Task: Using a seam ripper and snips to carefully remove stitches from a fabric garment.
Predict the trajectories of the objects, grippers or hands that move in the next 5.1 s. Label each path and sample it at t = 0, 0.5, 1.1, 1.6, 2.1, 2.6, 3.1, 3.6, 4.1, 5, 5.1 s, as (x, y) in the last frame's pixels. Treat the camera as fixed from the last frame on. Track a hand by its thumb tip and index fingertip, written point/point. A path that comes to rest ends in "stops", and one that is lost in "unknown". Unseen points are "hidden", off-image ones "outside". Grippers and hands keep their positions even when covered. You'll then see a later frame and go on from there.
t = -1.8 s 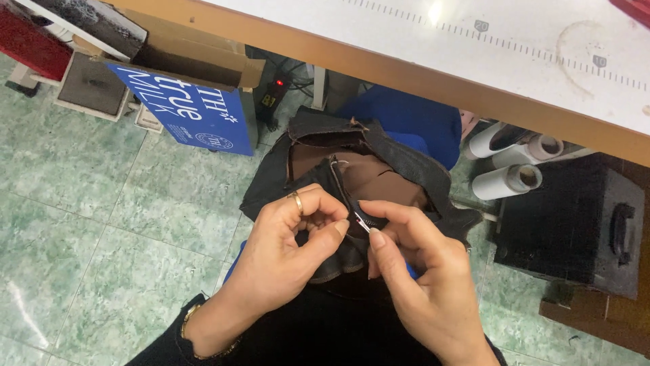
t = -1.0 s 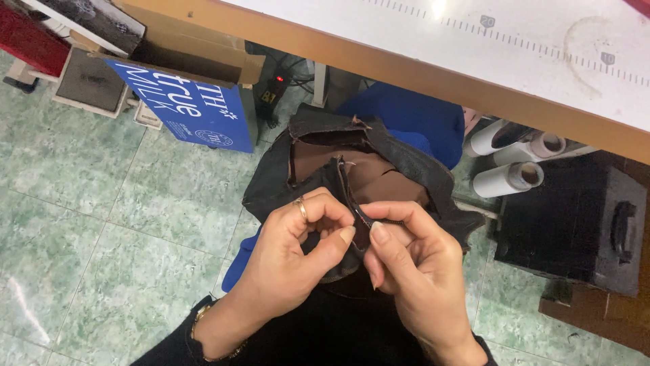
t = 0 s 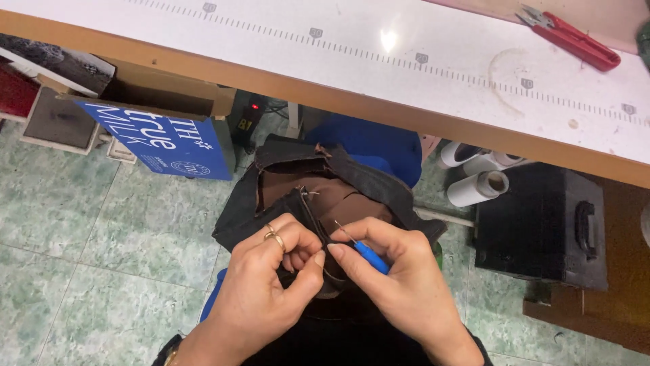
dark brown garment with zipper: (325, 211) (323, 212) (330, 210) (329, 208) (332, 207) (331, 209) (333, 207) (333, 203) (332, 198) (336, 225) (336, 225)
blue seam ripper: (370, 256) (370, 257) (384, 241) (383, 237) (360, 234) (349, 232) (348, 229) (348, 224) (364, 226) (392, 231) (391, 232)
left hand: (321, 255)/(316, 267) (318, 250)/(312, 264) (327, 234)/(324, 244) (327, 231)/(324, 244) (328, 223)/(326, 239) (329, 224)/(326, 242) (330, 221)/(328, 237) (334, 224)/(330, 241) (338, 230)/(333, 244) (320, 232)/(321, 243) (321, 232)/(322, 243)
right hand: (335, 251)/(334, 248) (336, 252)/(332, 241) (353, 233)/(350, 223) (349, 230)/(348, 217) (362, 244)/(350, 213) (351, 241)/(343, 212) (352, 237)/(347, 209) (353, 233)/(346, 217) (352, 211)/(356, 240) (352, 219)/(355, 224) (353, 220)/(355, 222)

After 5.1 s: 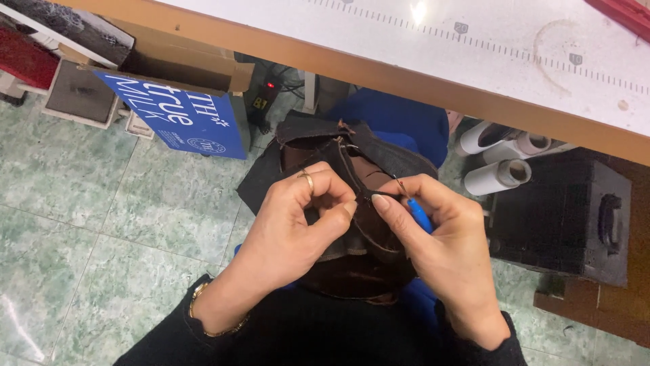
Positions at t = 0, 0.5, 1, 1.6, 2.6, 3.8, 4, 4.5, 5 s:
blue seam ripper: (418, 212) (419, 216) (382, 199) (371, 200) (418, 207) (423, 214) (408, 218) (471, 195) (537, 82)
left hand: (346, 209)/(346, 220) (358, 205)/(349, 214) (350, 201)/(346, 215) (354, 201)/(349, 217) (348, 203)/(343, 218) (347, 204)/(342, 219) (350, 203)/(345, 219) (332, 171)/(332, 170) (323, 155)/(321, 161)
right hand: (378, 199)/(380, 201) (383, 201)/(380, 208) (391, 210)/(383, 183) (375, 212)/(370, 187) (379, 195)/(384, 208) (383, 199)/(389, 192) (368, 207)/(382, 200) (439, 170)/(447, 178) (558, 93)/(523, 86)

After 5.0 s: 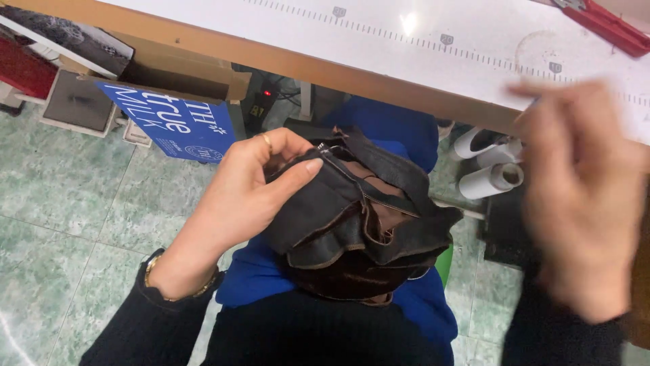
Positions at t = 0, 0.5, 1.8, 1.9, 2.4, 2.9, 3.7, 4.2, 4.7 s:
dark brown garment with zipper: (355, 216) (358, 215) (354, 230) (353, 233) (350, 219) (359, 225) (358, 225) (359, 226) (353, 223)
blue seam ripper: (515, 98) (560, 13) (584, 32) stops
left hand: (318, 162)/(316, 168) (327, 184)/(322, 179) (359, 205)/(352, 198) (358, 202)/(349, 196) (337, 176)/(327, 174) (358, 196)/(351, 193) (357, 201)/(355, 191) (353, 194)/(353, 190) (365, 199)/(357, 192)
right hand: (538, 102)/(506, 95) (554, 16)/(547, 2) (373, 215)/(378, 195) (369, 217)/(378, 195) (374, 209)/(380, 196) (376, 210)/(382, 194) stops

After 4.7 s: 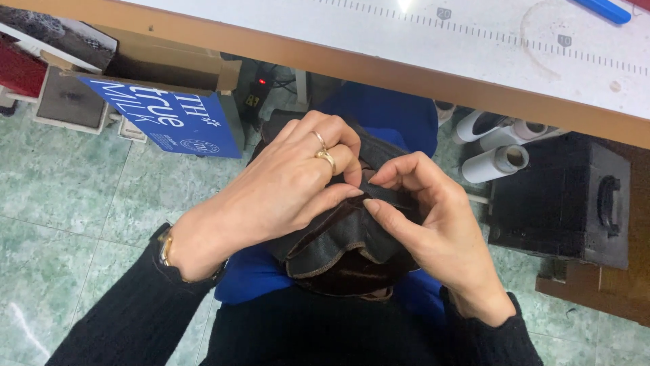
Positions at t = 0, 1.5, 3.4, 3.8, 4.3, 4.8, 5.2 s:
dark brown garment with zipper: (345, 219) (369, 215) (352, 210) (344, 213) stops
red thread snips: (642, 4) (642, 4) outside (404, 166) (392, 181) (380, 185) (379, 185)
left hand: (357, 192)/(347, 186) (352, 169)/(349, 170) (332, 172)/(325, 174) (302, 150)/(302, 158) (335, 174)/(323, 176) (336, 166)/(328, 174) (339, 165)/(333, 175)
right hand: (369, 203)/(378, 185) (393, 196)/(399, 183) (607, 20)/(585, 25) (414, 175)/(379, 138) (379, 197)/(402, 183) (364, 196)/(384, 185) (363, 195)/(382, 186)

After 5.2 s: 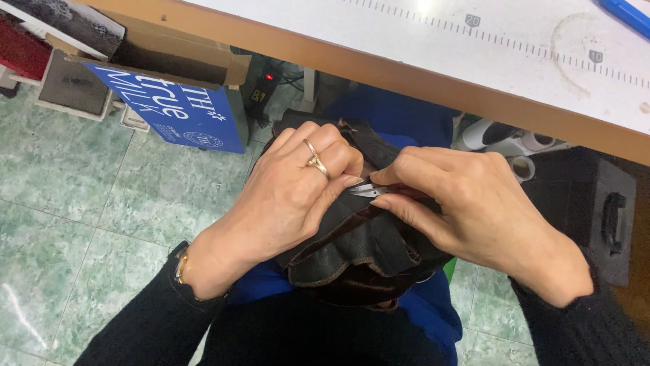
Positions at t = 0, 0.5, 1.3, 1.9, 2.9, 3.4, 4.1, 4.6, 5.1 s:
dark brown garment with zipper: (357, 224) (359, 224) (364, 214) (366, 216) (368, 204) (367, 205) (367, 200) stops
red thread snips: (394, 191) (429, 193) (443, 218) (435, 227) (430, 245) (428, 243) (436, 235) (431, 236) (430, 235)
left hand: (354, 169)/(348, 179) (353, 179)/(352, 151) (338, 191)/(350, 218) (349, 213)/(355, 235) (365, 222)/(360, 239) stops
right hand: (376, 201)/(396, 193) (380, 228)/(385, 185) (405, 209)/(403, 208) (399, 227)/(395, 220) (405, 245)/(393, 218) (404, 245)/(389, 219) (414, 237)/(402, 212) (408, 239)/(393, 211) (406, 237)/(390, 211)

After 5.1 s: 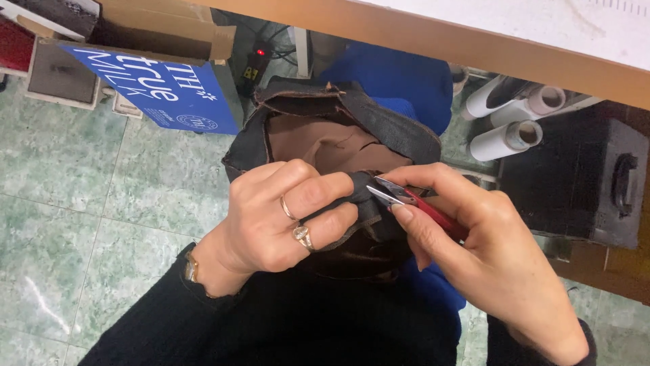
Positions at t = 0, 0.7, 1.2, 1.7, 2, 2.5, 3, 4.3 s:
dark brown garment with zipper: (350, 171) (377, 222) (406, 181) (378, 196) (363, 191) (361, 187) stops
blue seam ripper: hidden outside outside outside outside (444, 158) (449, 161) (466, 168)
red thread snips: (421, 207) outside outside stops
left hand: (349, 194)/(347, 211) (360, 160)/(367, 172) (381, 106)/(391, 130) (380, 127)/(396, 140) (375, 128)/(388, 145) (373, 133)/(384, 144) (379, 133)/(388, 146) (384, 140)/(386, 147)
right hand: (395, 211)/(378, 184) (497, 37)/outside outside outside (600, 21)/(597, 8) (426, 150)/(413, 139) (426, 152)/(413, 140) (421, 150)/(409, 143)

